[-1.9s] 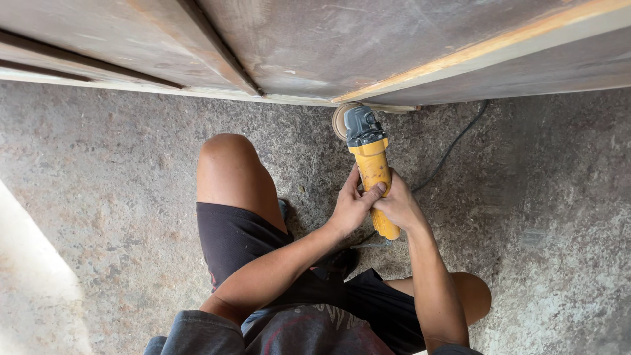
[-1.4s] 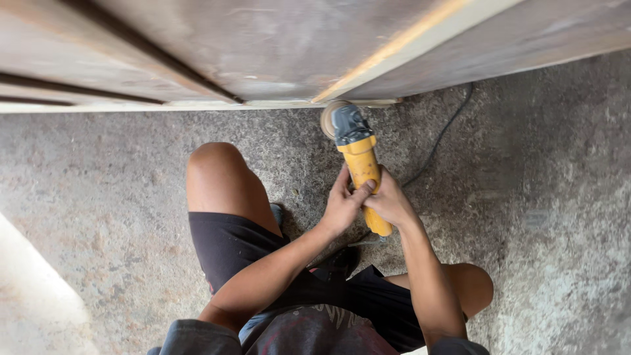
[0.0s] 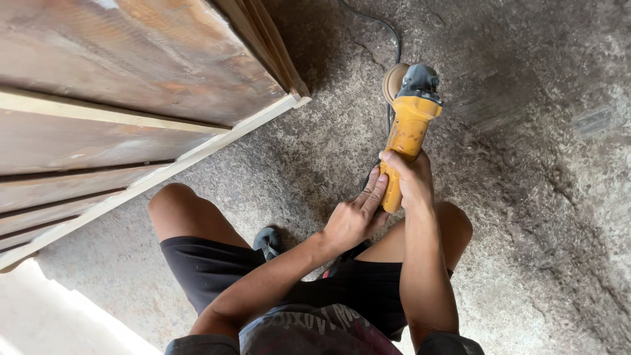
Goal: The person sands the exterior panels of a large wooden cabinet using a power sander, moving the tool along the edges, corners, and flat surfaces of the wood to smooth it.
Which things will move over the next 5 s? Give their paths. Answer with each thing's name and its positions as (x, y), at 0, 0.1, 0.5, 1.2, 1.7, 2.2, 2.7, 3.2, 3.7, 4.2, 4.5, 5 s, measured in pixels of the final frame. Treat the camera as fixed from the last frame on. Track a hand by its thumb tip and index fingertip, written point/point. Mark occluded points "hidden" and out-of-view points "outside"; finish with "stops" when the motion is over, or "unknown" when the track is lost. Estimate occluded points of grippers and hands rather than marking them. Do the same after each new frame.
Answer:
yellow corded power sander: (411, 123) (409, 116) (401, 101) (546, 55) outside outside outside outside outside outside outside outside
left hand: (385, 212)/(380, 173) (383, 207)/(378, 166) (379, 200)/(377, 154) (491, 170)/(457, 109) outside outside outside outside outside outside outside outside
right hand: (388, 153)/(390, 145) (385, 146)/(388, 138) (376, 136)/(380, 131) (522, 108)/(507, 95) outside outside outside outside outside outside outside outside

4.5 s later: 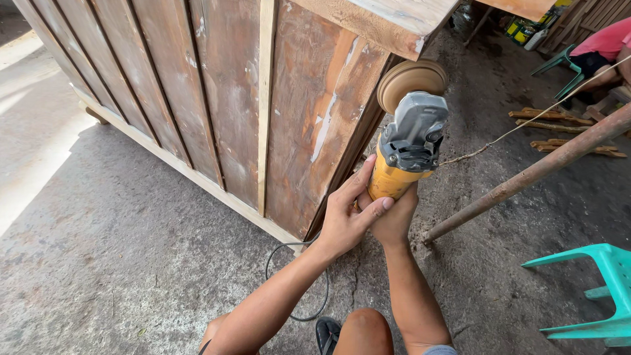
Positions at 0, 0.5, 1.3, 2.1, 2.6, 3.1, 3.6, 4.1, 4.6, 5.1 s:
yellow corded power sander: (408, 143) (407, 140) (394, 157) (400, 147) (407, 138) (405, 138) (394, 161) (386, 177) (371, 197) (364, 220)
left hand: (391, 204)/(371, 156) (390, 205)/(370, 156) (381, 217)/(362, 171) (385, 215)/(364, 164) (394, 206)/(371, 151) (393, 205)/(368, 150) (385, 223)/(362, 172) (377, 233)/(355, 185) (366, 249)/(345, 205) (359, 270)/(340, 228)
right hand: (357, 184)/(390, 159) (355, 186)/(389, 162) (348, 198)/(377, 175) (350, 194)/(381, 169) (355, 186)/(387, 162) (354, 186)/(386, 162) (350, 204)/(377, 183) (345, 214)/(369, 194) (335, 233)/(359, 214) (332, 252)/(352, 236)

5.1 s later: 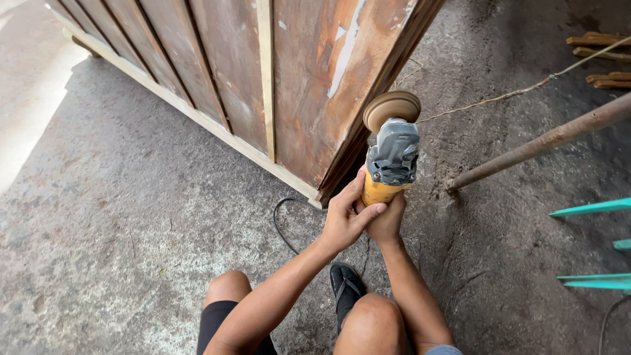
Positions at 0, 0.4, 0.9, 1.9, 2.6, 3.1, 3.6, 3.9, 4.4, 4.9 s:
yellow corded power sander: (391, 159) (410, 174) (413, 142) (385, 123) (367, 157) (359, 169) (350, 180) (339, 197) (277, 195) (280, 181)
left hand: (385, 209)/(365, 167) (402, 231)/(380, 180) (395, 205)/(371, 149) (369, 191)/(347, 135) (352, 216)/(336, 166) (347, 222)/(331, 177) (342, 228)/(328, 186) (335, 247)/(318, 204) (294, 242)/(269, 203) (297, 226)/(267, 191)
right hand: (355, 193)/(377, 177) (369, 211)/(390, 195) (372, 188)/(391, 162) (337, 172)/(371, 146) (327, 197)/(355, 178) (322, 206)/(347, 189) (318, 213)/(339, 200) (325, 226)/(325, 215) (267, 246)/(268, 218) (264, 232)/(272, 202)

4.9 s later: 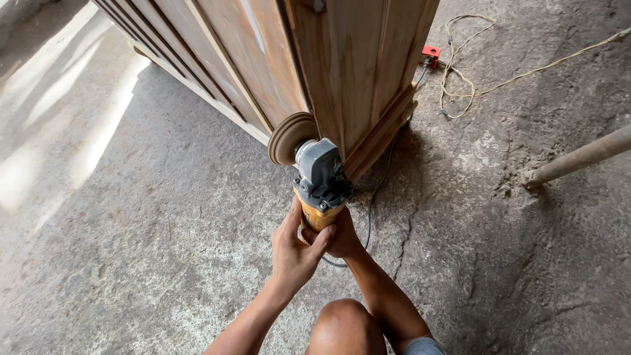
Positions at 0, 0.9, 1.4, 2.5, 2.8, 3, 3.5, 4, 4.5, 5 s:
yellow corded power sander: (318, 176) (321, 177) (326, 175) (328, 171) (330, 177) (324, 174) (356, 175) (370, 150) (361, 140) (362, 159)
left hand: (331, 229)/(299, 188) (334, 227)/(301, 186) (336, 226)/(305, 186) (334, 223)/(308, 178) (332, 229)/(310, 182) (325, 228)/(311, 180) (341, 233)/(325, 182) (347, 214)/(330, 158) (337, 211)/(321, 153) (341, 220)/(326, 167)
right hand: (306, 230)/(313, 198) (308, 229)/(315, 195) (308, 229)/(315, 196) (310, 223)/(317, 196) (308, 225)/(318, 197) (303, 220)/(311, 200) (326, 213)/(345, 189) (337, 191)/(360, 174) (328, 186)/(354, 168) (333, 200)/(357, 181)

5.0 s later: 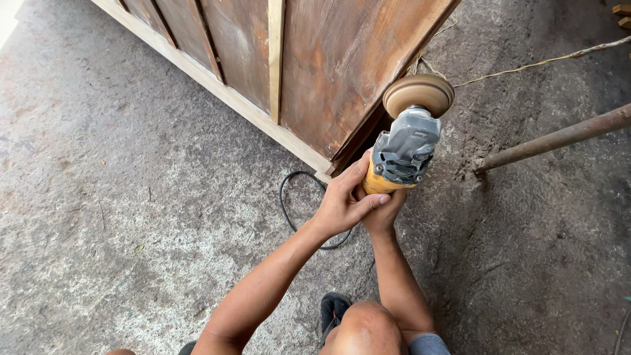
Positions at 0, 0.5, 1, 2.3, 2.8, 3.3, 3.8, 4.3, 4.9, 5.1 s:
yellow corded power sander: (404, 146) (390, 163) (374, 175) (401, 152) (380, 170) (370, 179) (371, 163) (360, 172) (365, 202) (358, 208)
left hand: (387, 201)/(374, 150) (377, 213)/(364, 165) (365, 218)/(353, 178) (383, 208)/(369, 156) (370, 216)/(358, 172) (363, 221)/(348, 179) (367, 208)/(352, 167) (362, 213)/(347, 175) (367, 244)/(350, 204) (372, 246)/(351, 214)
right hand: (361, 183)/(382, 167) (349, 194)/(370, 181) (341, 204)/(352, 194) (357, 190)/(380, 176) (346, 200)/(359, 191) (360, 203)/(356, 191) (349, 198)/(364, 180) (339, 203)/(353, 190) (353, 231)/(359, 219) (347, 242)/(366, 226)

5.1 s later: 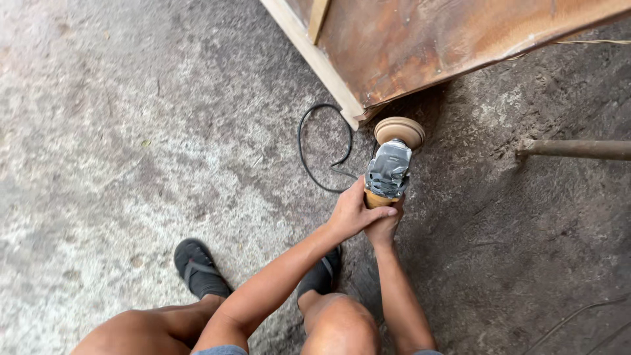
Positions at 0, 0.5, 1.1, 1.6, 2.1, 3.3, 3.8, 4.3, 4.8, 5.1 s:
yellow corded power sander: (388, 168) (464, 190) (452, 191) (406, 159) (403, 158) (405, 150) (408, 154) (411, 145) stops
left hand: (396, 212)/(382, 172) (479, 240)/(460, 211) (486, 245)/(479, 226) (436, 184)/(431, 175) (428, 180)/(423, 167) (423, 168)/(415, 154) (429, 173)/(422, 158) (428, 167)/(416, 151) stops
right hand: (363, 198)/(387, 187) (446, 230)/(475, 213) (463, 238)/(486, 216) (424, 191)/(437, 168) (427, 183)/(434, 162) (432, 178)/(438, 153) (438, 180)/(443, 155) (438, 169)/(444, 148) stops

